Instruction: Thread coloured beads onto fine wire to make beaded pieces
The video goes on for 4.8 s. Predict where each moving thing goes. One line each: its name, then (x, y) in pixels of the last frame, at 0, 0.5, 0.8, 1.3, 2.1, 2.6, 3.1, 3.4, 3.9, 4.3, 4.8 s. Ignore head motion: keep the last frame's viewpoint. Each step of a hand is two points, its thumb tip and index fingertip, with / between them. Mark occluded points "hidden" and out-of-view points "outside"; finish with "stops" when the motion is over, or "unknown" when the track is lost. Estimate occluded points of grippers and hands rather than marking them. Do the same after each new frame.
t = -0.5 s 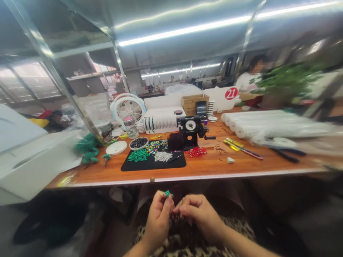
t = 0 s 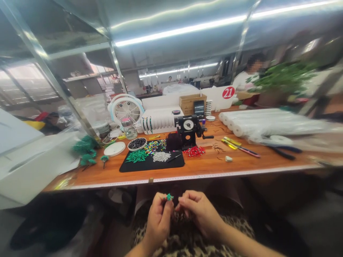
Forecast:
green beaded piece on fine wire: (169, 197) (173, 204) (170, 199) (173, 197) (173, 198) (165, 195) (167, 196) (168, 196) (170, 197) (171, 197) (170, 200)
left hand: (172, 201)/(172, 205) (178, 203)/(174, 210) (175, 200)/(170, 206) (178, 199)/(173, 205) (178, 203)/(177, 209) (172, 198)/(167, 210) (170, 200)/(165, 213) (171, 200)/(165, 213) (173, 201)/(166, 214) (175, 203)/(168, 213) (176, 203)/(174, 208)
right hand: (178, 199)/(185, 212) (177, 204)/(174, 206) (179, 218)/(182, 225) (178, 195)/(181, 204) (177, 199)/(179, 207) (181, 202)/(185, 210) (184, 198)/(188, 205) (184, 200)/(190, 206) (186, 198)/(190, 202) (181, 206)/(183, 213) (179, 212)/(179, 208)

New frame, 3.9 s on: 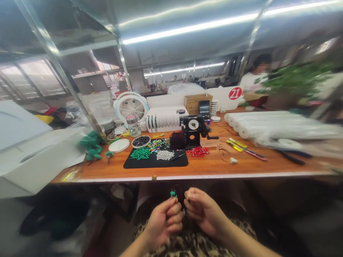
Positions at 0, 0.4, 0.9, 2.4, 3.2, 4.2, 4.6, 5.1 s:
green beaded piece on fine wire: (173, 194) (174, 195) (172, 197) (152, 184) (157, 193) (133, 167) (141, 173) (154, 183)
left hand: (176, 199)/(169, 211) (178, 201)/(171, 210) (179, 201)/(177, 206) (156, 180)/(157, 179) (166, 190)/(162, 197) (134, 170)/(138, 167) (133, 160)/(129, 164) (159, 183)/(155, 187)
right hand: (189, 196)/(193, 201) (184, 204)/(185, 211) (182, 210)/(181, 206) (182, 208)/(190, 217) (182, 225)/(187, 231) (178, 216)/(185, 222) (177, 220)/(185, 223) (180, 196)/(184, 204)

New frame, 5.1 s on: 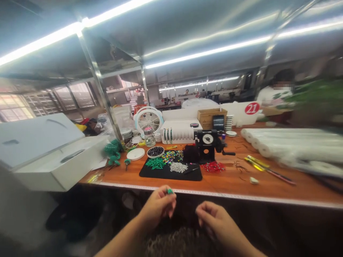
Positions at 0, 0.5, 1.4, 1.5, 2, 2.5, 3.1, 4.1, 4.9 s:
green beaded piece on fine wire: (170, 191) (183, 206) (179, 208) (179, 208) (181, 212) (181, 212) (176, 208) (183, 207) (180, 205)
left hand: (174, 192)/(170, 196) (190, 209)/(187, 222) (187, 210)/(186, 216) (187, 210)/(187, 217) (188, 212)/(184, 223) (191, 212)/(188, 220) (187, 208)/(185, 214) (190, 212)/(187, 220) (189, 211)/(181, 220)
right hand: (195, 208)/(200, 219) (197, 214)/(194, 218) (195, 212)/(199, 221) (195, 212)/(200, 221) (192, 208)/(195, 219) (189, 220)/(195, 230) (197, 218)/(204, 225) (194, 213)/(196, 224) (199, 213)/(199, 220)

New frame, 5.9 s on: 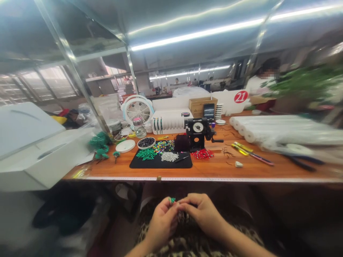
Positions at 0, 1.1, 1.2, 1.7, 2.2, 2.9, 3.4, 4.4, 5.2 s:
green beaded piece on fine wire: (173, 201) (170, 194) (170, 194) (168, 193) (167, 193) (173, 200) (158, 189) (172, 192) (172, 193)
right hand: (180, 206)/(177, 209) (185, 199)/(182, 204) (186, 199)/(183, 204) (185, 200)/(185, 204) (186, 201)/(185, 206) (179, 205)/(176, 206) (184, 218)/(190, 222) (186, 198)/(186, 200) (182, 198)/(183, 202)

